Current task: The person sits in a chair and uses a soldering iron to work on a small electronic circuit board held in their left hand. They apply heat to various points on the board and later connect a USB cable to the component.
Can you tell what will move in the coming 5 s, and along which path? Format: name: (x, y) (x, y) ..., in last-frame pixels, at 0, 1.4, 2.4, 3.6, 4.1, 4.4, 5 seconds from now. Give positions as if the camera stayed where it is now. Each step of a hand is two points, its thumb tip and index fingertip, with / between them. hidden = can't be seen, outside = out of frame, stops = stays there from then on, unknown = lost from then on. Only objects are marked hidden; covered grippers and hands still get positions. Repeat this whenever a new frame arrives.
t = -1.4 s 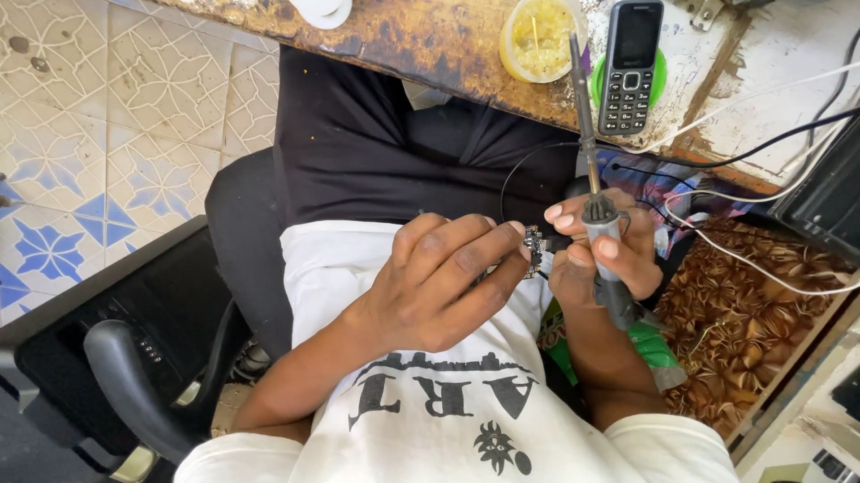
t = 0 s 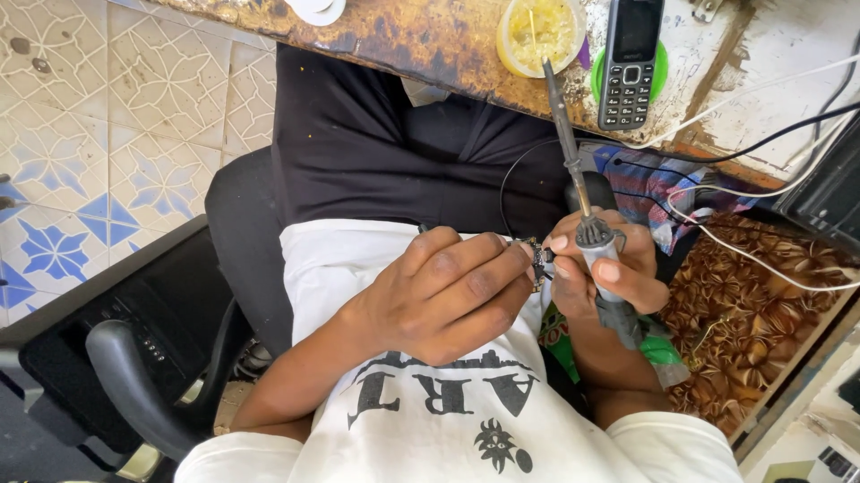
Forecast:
grey-handled soldering iron: (591, 228) (606, 216) (599, 169) hidden hidden hidden hidden
phone circuit board: (535, 263) (502, 257) (493, 241) (440, 225) (409, 247) (426, 242) (450, 181)
small USB plug adapter: (552, 259) (553, 245) (563, 225) (507, 197) (475, 231) (496, 257) (495, 259)
left hand: (527, 266)/(527, 285) (509, 253)/(512, 262) (521, 239)/(525, 223) (451, 228)/(444, 216) (421, 248)/(413, 240) (435, 249)/(435, 249) (444, 219)/(464, 220)
right hand: (563, 261)/(586, 279) (580, 267)/(615, 262) (523, 237)/(605, 194) unknown

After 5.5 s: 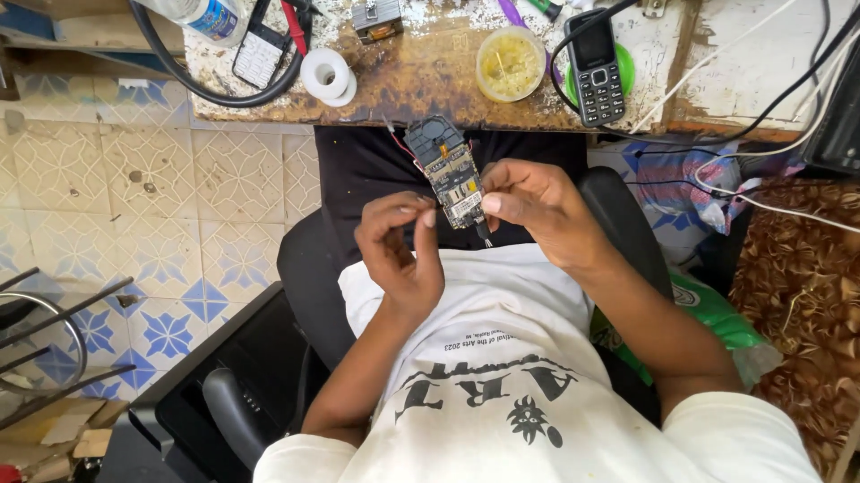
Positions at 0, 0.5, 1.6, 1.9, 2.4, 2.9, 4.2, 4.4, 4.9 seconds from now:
phone circuit board: (450, 174) (417, 170) (413, 170) (410, 169) (408, 169) (372, 168) (406, 114) (424, 118) (429, 126)
small USB plug adapter: (484, 232) (472, 225) (465, 214) (465, 213) (464, 212) (448, 215) (423, 34) stops
black USB cable: (816, 78) (816, 78) (816, 78) (816, 78) (816, 78) (816, 78) (816, 78) (816, 78) outside
left hand: (429, 211)/(421, 208) (436, 199)/(440, 203) (430, 197)/(435, 203) (429, 196)/(437, 200) (422, 196)/(430, 203) (378, 183)/(390, 223) (405, 127)/(403, 175) (423, 129)/(420, 173) (428, 136)/(426, 177)
right hand: (485, 204)/(476, 203) (474, 208)/(469, 220) (467, 203)/(466, 225) (466, 204)/(466, 224) (467, 201)/(468, 222) (451, 209)/(457, 228) (642, 217)/(634, 202) (671, 231)/(669, 200) (660, 141)/(675, 142)

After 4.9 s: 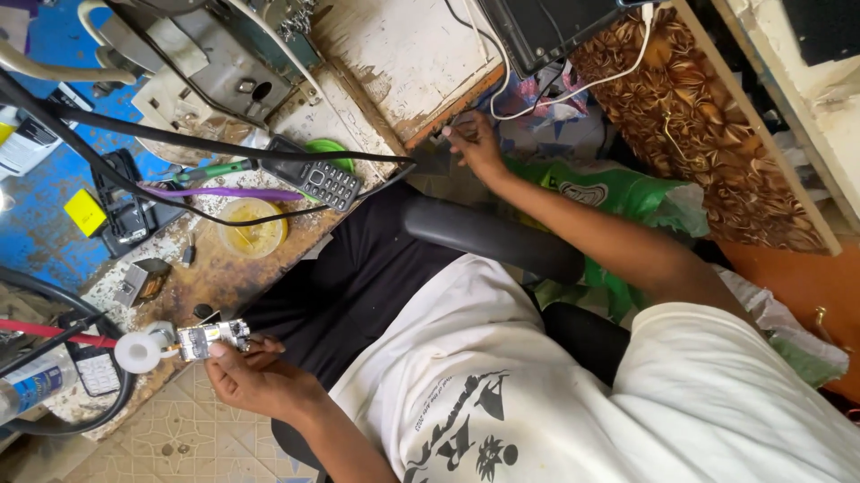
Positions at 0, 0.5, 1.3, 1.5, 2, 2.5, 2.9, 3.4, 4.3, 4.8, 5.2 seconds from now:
phone circuit board: (211, 338) (217, 347) (236, 318) (236, 321) (233, 319) (235, 322) (231, 327) (242, 325) (228, 335) (233, 333) (238, 337)
black USB cable: (464, 114) (468, 128) (364, 272) (308, 292) (317, 303) (308, 325) (303, 333) (363, 304) (433, 192) (443, 47) (443, 47)
black USB cable: hidden hidden hidden hidden hidden hidden hidden hidden hidden (558, 65) (557, 89)
left hand: (213, 348)/(247, 366) (218, 357)/(256, 378) (247, 327)/(267, 334) (252, 327)/(270, 331) (249, 319)/(271, 326) (248, 322)/(276, 331) (245, 328)/(272, 335) (249, 333)/(274, 338) (231, 344)/(266, 351) (237, 345)/(268, 347) (240, 348)/(272, 358)
right hand: (446, 130)/(461, 115) (459, 180)/(485, 200) (319, 351)/(326, 353) (266, 331)/(246, 324) (286, 312)/(282, 304) (282, 309)/(293, 301) (278, 320)/(291, 313) (295, 358)/(294, 345) (347, 327)/(332, 316) (549, 102)/(576, 105) (546, 135)/(550, 159)

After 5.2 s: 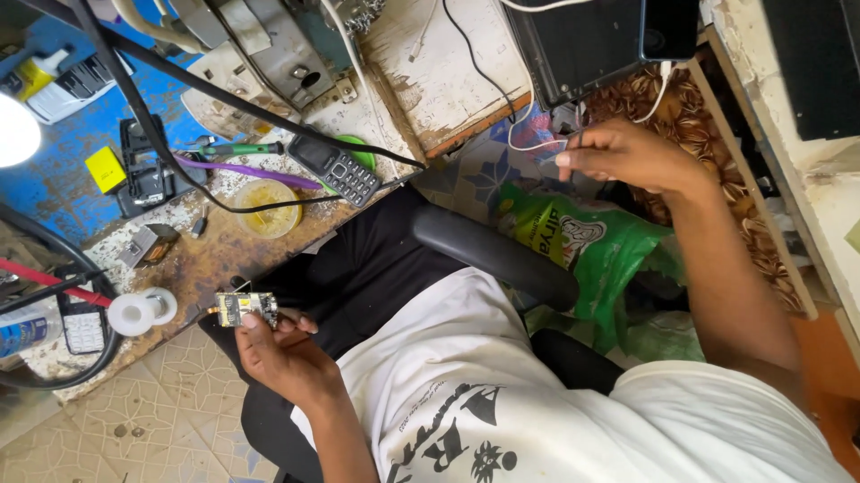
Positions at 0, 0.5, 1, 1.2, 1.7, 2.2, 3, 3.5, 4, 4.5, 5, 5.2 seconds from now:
phone circuit board: (245, 309) (233, 322) (204, 345) (199, 355) (198, 369) (212, 360) (250, 337) (264, 332) stops
black USB cable: (578, 121) (487, 235) (423, 282) (395, 290) (340, 327) (338, 344) (373, 344) (386, 322) (389, 315) (388, 315) (385, 310) (391, 308)
left hand: (246, 320)/(274, 335) (236, 333)/(262, 343) (209, 356)/(235, 360) (211, 364)/(237, 370) (216, 382)/(240, 380) (230, 372)/(254, 372) (263, 348)/(288, 355) (283, 339)/(303, 348) stops
right hand: (562, 161)/(562, 184) (480, 441)/(469, 437) (421, 420)/(425, 389) (344, 420)/(365, 413) (310, 338)/(305, 359) (322, 371)/(318, 345) (323, 345)/(330, 330) (337, 324)/(337, 311) (335, 319)/(335, 308) (334, 320)/(333, 309) (325, 323)/(325, 312) (326, 320)/(325, 311)

